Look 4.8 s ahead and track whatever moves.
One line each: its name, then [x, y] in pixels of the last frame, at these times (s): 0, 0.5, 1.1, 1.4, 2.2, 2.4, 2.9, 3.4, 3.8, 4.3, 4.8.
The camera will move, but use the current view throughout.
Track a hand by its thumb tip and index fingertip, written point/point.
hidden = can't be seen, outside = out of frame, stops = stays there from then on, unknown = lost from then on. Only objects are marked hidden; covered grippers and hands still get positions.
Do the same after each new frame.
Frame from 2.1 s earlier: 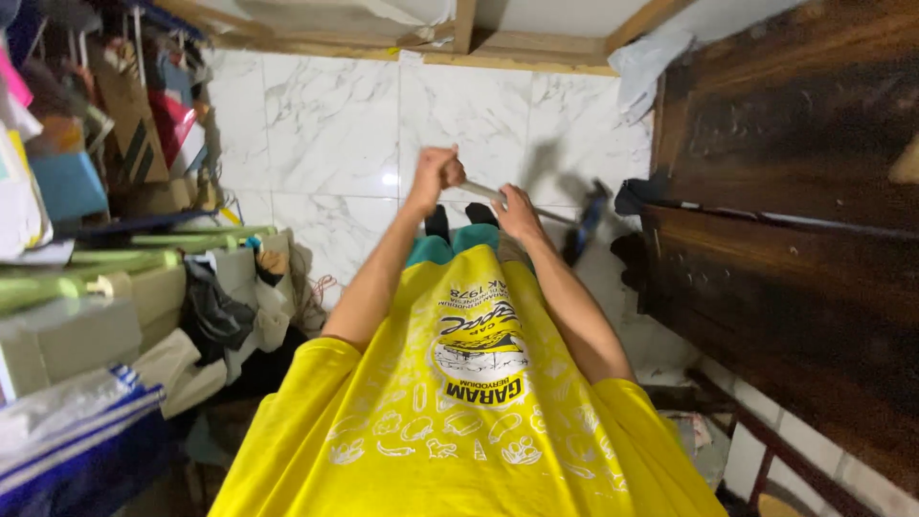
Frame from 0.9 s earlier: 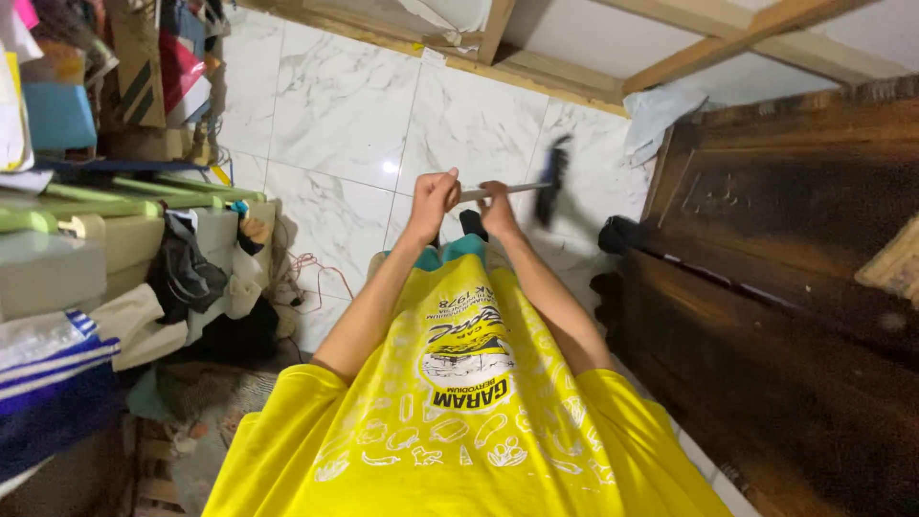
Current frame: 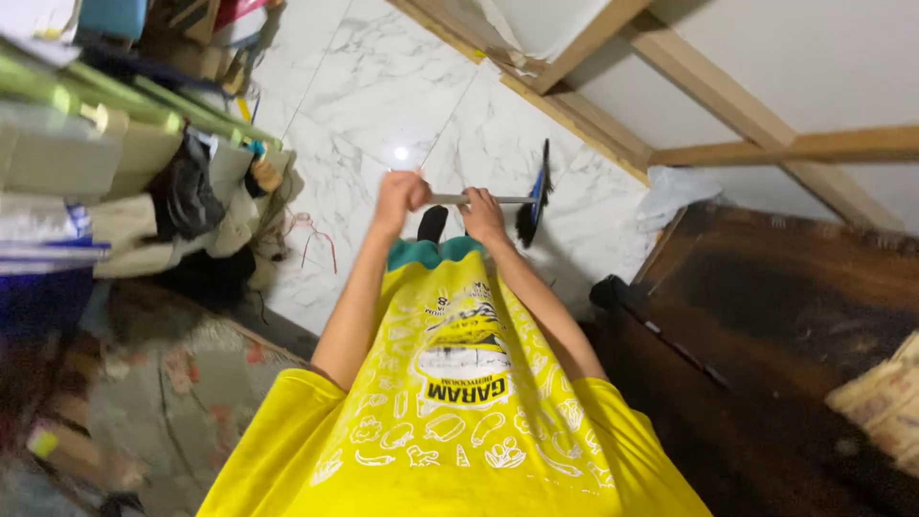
broom with blue head and white handle: [510, 200] [493, 215] [467, 230] [402, 240] [406, 285] [384, 312] [422, 307] [517, 232] [547, 261] [577, 239] [577, 304]
left hand: [421, 171]/[413, 201] [427, 188]/[415, 221] [354, 217]/[355, 248] [297, 237]/[305, 262] [331, 315]/[340, 330] [290, 377]/[310, 396] [373, 379]/[384, 396] [439, 331]/[458, 343] [503, 346]/[521, 362] [524, 316]/[543, 332] [522, 389]/[545, 404]
right hand: [462, 203]/[464, 193] [463, 215]/[467, 204] [439, 235]/[440, 225] [380, 242]/[381, 230] [396, 293]/[392, 281] [384, 329]/[384, 319] [439, 317]/[436, 311] [520, 260]/[512, 244] [568, 286]/[561, 275] [602, 237]/[587, 225] [594, 314]/[587, 303]

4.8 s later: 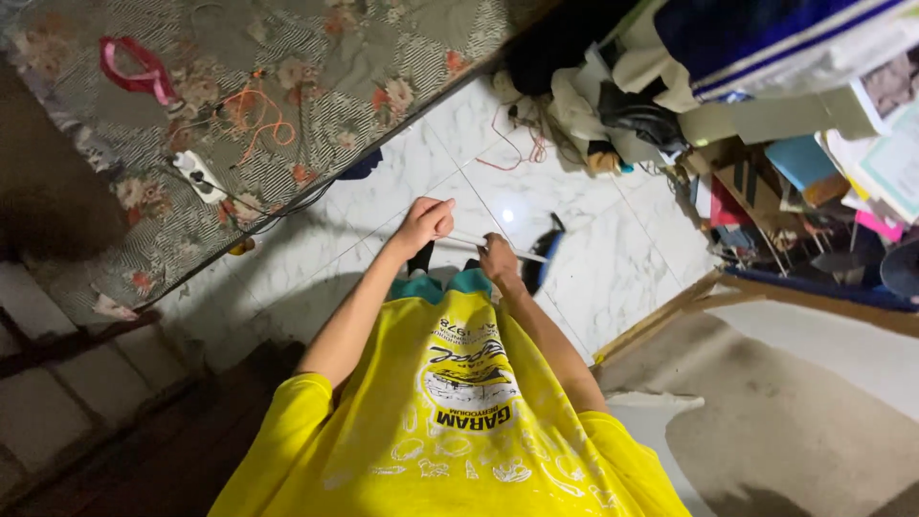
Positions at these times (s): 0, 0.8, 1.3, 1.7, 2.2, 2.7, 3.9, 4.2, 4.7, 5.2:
broom with blue head and white handle: [523, 254] [444, 226] [431, 226] [449, 224] [445, 190] [466, 204] [436, 143] [444, 153] [419, 110] [435, 123]
left hand: [451, 202]/[434, 227] [365, 207]/[353, 229] [383, 214]/[370, 230] [395, 192]/[373, 206] [404, 183]/[379, 192] [414, 169]/[392, 183] [377, 122]/[351, 139] [388, 112]/[364, 126] [322, 35]/[346, 46] [409, 91]/[411, 94]
right hand: [477, 244]/[484, 236] [416, 233]/[421, 222] [413, 235]/[416, 224] [420, 221]/[427, 215] [416, 195]/[421, 183] [438, 195]/[444, 185] [396, 143]/[400, 130] [406, 144]/[413, 134] [427, 114]/[424, 105] [494, 218]/[484, 210]

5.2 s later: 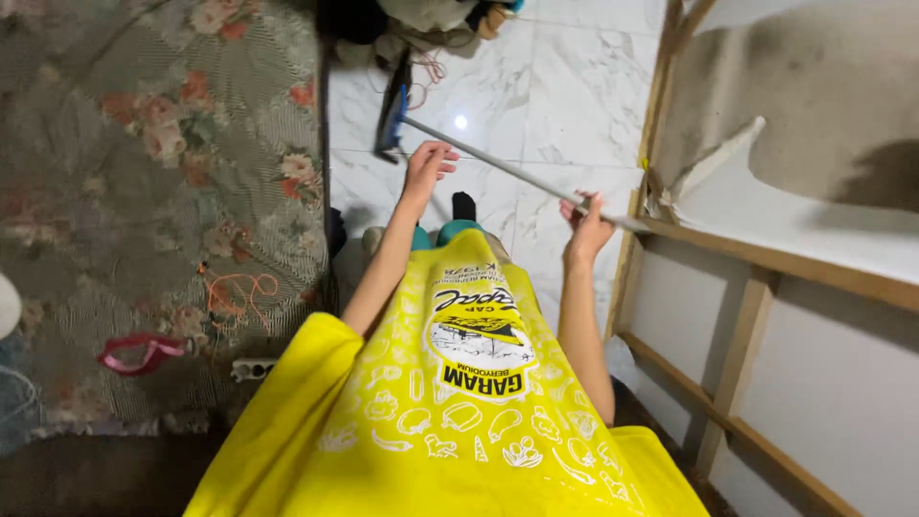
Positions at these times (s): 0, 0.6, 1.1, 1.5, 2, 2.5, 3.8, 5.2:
broom with blue head and white handle: [481, 155] [554, 134] [589, 115] [548, 32] outside outside outside outside
tangled red string: [424, 72] [424, 72] [424, 72] [424, 72] outside outside outside outside
left hand: [443, 149]/[449, 150] [566, 196]/[575, 143] [628, 169]/[630, 150] [577, 97]/[579, 92] [574, 19]/[569, 9] [641, 53]/[631, 51] outside [583, 45]/[577, 37]
right hand: [600, 193]/[585, 192] [682, 224]/[664, 219] [792, 213]/[757, 234] [692, 136]/[665, 137] [702, 67]/[672, 95] [786, 95]/[735, 126] [734, 54]/[698, 90] [738, 121]/[704, 142]

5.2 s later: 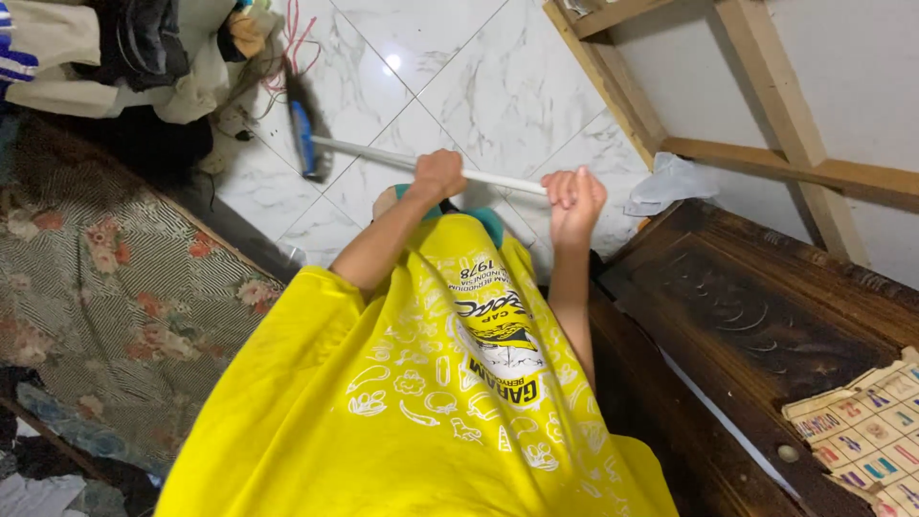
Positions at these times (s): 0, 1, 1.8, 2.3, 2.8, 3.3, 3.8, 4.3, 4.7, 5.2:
broom with blue head and white handle: [385, 155] [432, 127] [469, 70] [514, 92] [548, 152] [514, 121] [580, 202] [539, 169] [571, 202] [561, 231]
tangled red string: [293, 50] [329, 69] stops
left hand: [459, 179]/[453, 175] [479, 167]/[472, 162] [507, 128]/[496, 122] [535, 165]/[531, 154] [552, 202]/[541, 195] [496, 176]/[508, 156] [557, 245]/[555, 236] [501, 197]/[508, 182] [537, 235]/[537, 224] [518, 250]/[523, 240]
right hand: [584, 166]/[577, 197] [575, 185]/[566, 213] [561, 170]/[552, 173] [634, 214]/[617, 223] [616, 254]/[596, 261] [572, 264]/[564, 266] [643, 338]/[614, 347] [575, 285]/[560, 291] [630, 344]/[608, 348] [584, 343]/[568, 340]

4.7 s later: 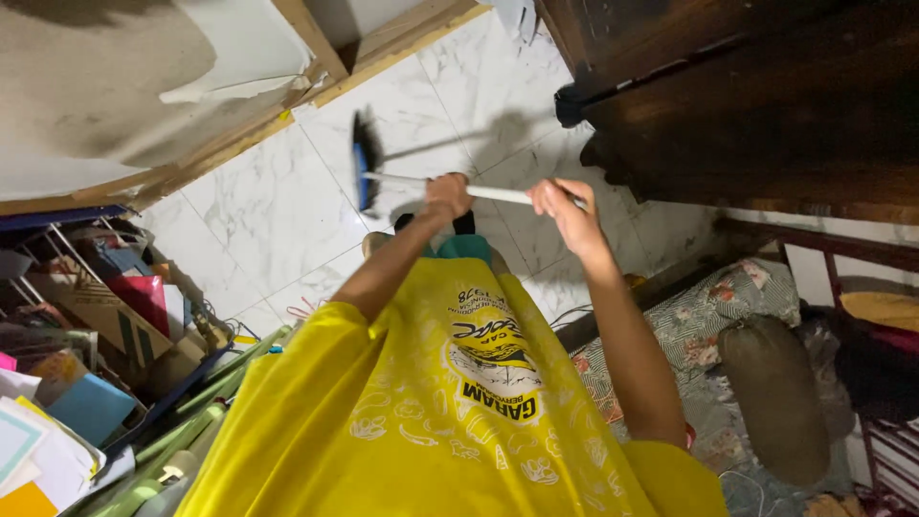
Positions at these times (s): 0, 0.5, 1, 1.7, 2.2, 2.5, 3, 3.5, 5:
broom with blue head and white handle: [414, 182] [450, 191] [416, 186] [434, 190] [489, 196] [438, 193] [499, 174] [418, 177] [386, 220]
left hand: [471, 197]/[463, 192] [487, 215]/[483, 205] [451, 219]/[447, 213] [462, 232]/[471, 225] [514, 240]/[510, 229] [472, 226]/[465, 217] [531, 213]/[522, 208] [456, 196]/[449, 183] [432, 222]/[427, 219]
right hand: [547, 186]/[547, 209] [536, 230]/[531, 242] [531, 245]/[527, 266] [517, 261]/[509, 261] [585, 277]/[589, 294] [524, 228]/[520, 234] [587, 227]/[580, 248] [527, 195]/[517, 208] [478, 218]/[465, 229]

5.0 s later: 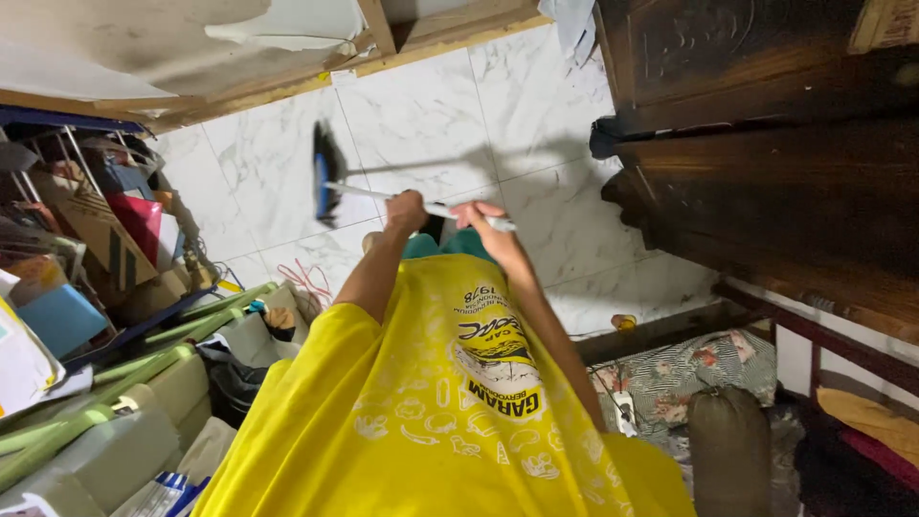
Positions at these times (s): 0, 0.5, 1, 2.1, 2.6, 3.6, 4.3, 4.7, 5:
broom with blue head and white handle: [378, 195] [429, 173] [396, 203] [471, 170] [439, 186] [512, 181] [479, 198] [488, 180] [489, 191]
left hand: [423, 209]/[419, 206] [491, 189]/[478, 195] [439, 225]/[443, 219] [514, 207]/[508, 197] [471, 219]/[470, 205] [532, 216]/[538, 205] [490, 230]/[500, 216] [507, 213]/[508, 209] [490, 227]/[500, 220]
right hand: [468, 208]/[454, 216] [519, 195]/[511, 215] [474, 222]/[465, 231] [556, 217]/[547, 231] [525, 229]/[519, 243] [577, 243]/[572, 244] [546, 257]/[536, 254] [584, 245]/[568, 242] [550, 269]/[538, 265]

